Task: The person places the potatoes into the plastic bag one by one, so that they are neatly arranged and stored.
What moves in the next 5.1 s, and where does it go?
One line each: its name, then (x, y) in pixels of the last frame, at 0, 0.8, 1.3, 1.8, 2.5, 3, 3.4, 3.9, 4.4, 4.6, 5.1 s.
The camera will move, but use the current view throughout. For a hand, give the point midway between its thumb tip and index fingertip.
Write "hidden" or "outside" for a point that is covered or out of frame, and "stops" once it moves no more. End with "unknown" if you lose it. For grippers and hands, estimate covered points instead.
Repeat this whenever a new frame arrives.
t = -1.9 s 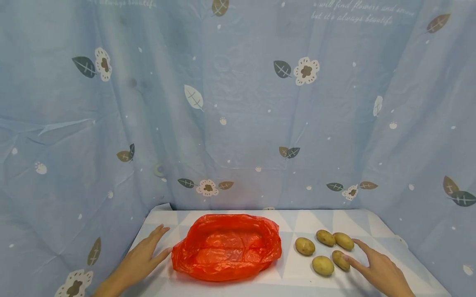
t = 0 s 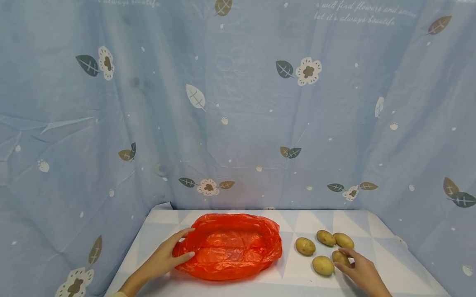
small yellow potato: (341, 259) (340, 260) (341, 256) (334, 249) (323, 244) (315, 241) (308, 238) (296, 235) (279, 234) (271, 234) (253, 234)
right hand: (334, 258) (333, 261) (337, 255) (330, 249) (319, 244) (310, 242) (303, 239) (291, 235) (273, 235) (266, 235) (248, 235)

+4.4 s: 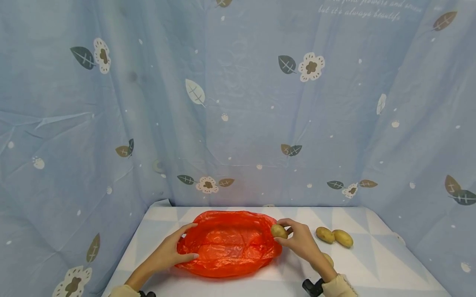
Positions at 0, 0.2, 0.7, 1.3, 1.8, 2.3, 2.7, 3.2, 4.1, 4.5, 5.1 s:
small yellow potato: (279, 232) (271, 232) (254, 232) (238, 232) (227, 235) (219, 236) stops
right hand: (273, 232) (266, 233) (248, 233) (232, 234) (221, 236) (214, 239) (212, 240) (210, 239) (220, 228) (235, 225) (258, 225)

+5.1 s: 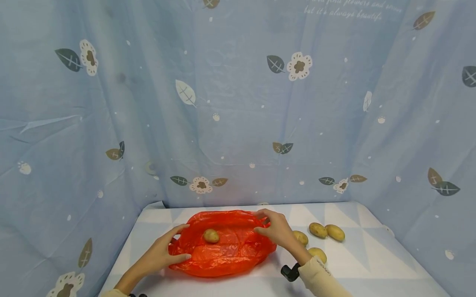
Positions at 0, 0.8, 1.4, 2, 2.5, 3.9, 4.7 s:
round pale yellow potato: (317, 255) (317, 255) (317, 255) (317, 255) (317, 255) (316, 254) (306, 245)
right hand: (252, 223) (287, 229) (303, 240) (308, 247) (311, 254) (312, 254) (301, 245)

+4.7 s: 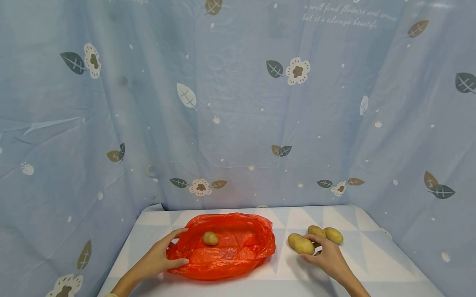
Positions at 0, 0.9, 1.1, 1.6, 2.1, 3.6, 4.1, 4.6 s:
round pale yellow potato: (304, 247) (290, 242) (286, 240) (278, 238) (268, 236) (239, 238) (227, 240) (217, 243)
right hand: (300, 248) (286, 242) (282, 241) (273, 239) (263, 237) (234, 239) (222, 241) (212, 245)

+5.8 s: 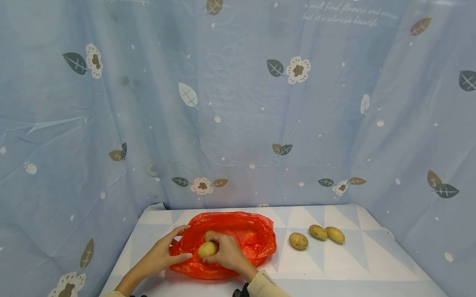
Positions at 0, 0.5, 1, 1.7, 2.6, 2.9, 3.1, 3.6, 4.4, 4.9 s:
right hand: (201, 252) (200, 255) (204, 250) (237, 235) (281, 230) (292, 230) (296, 231) (299, 236) (295, 241) (295, 241)

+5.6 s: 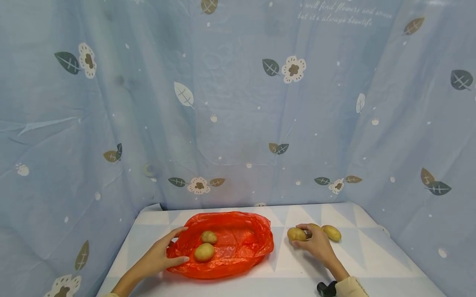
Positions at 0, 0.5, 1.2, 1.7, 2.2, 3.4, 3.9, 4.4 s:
brownish yellow potato: (297, 235) (293, 232) (288, 227) (283, 226) (276, 227) (253, 230) (244, 233) (235, 235)
right hand: (293, 236) (289, 233) (285, 228) (278, 226) (272, 228) (249, 232) (238, 235) (229, 236)

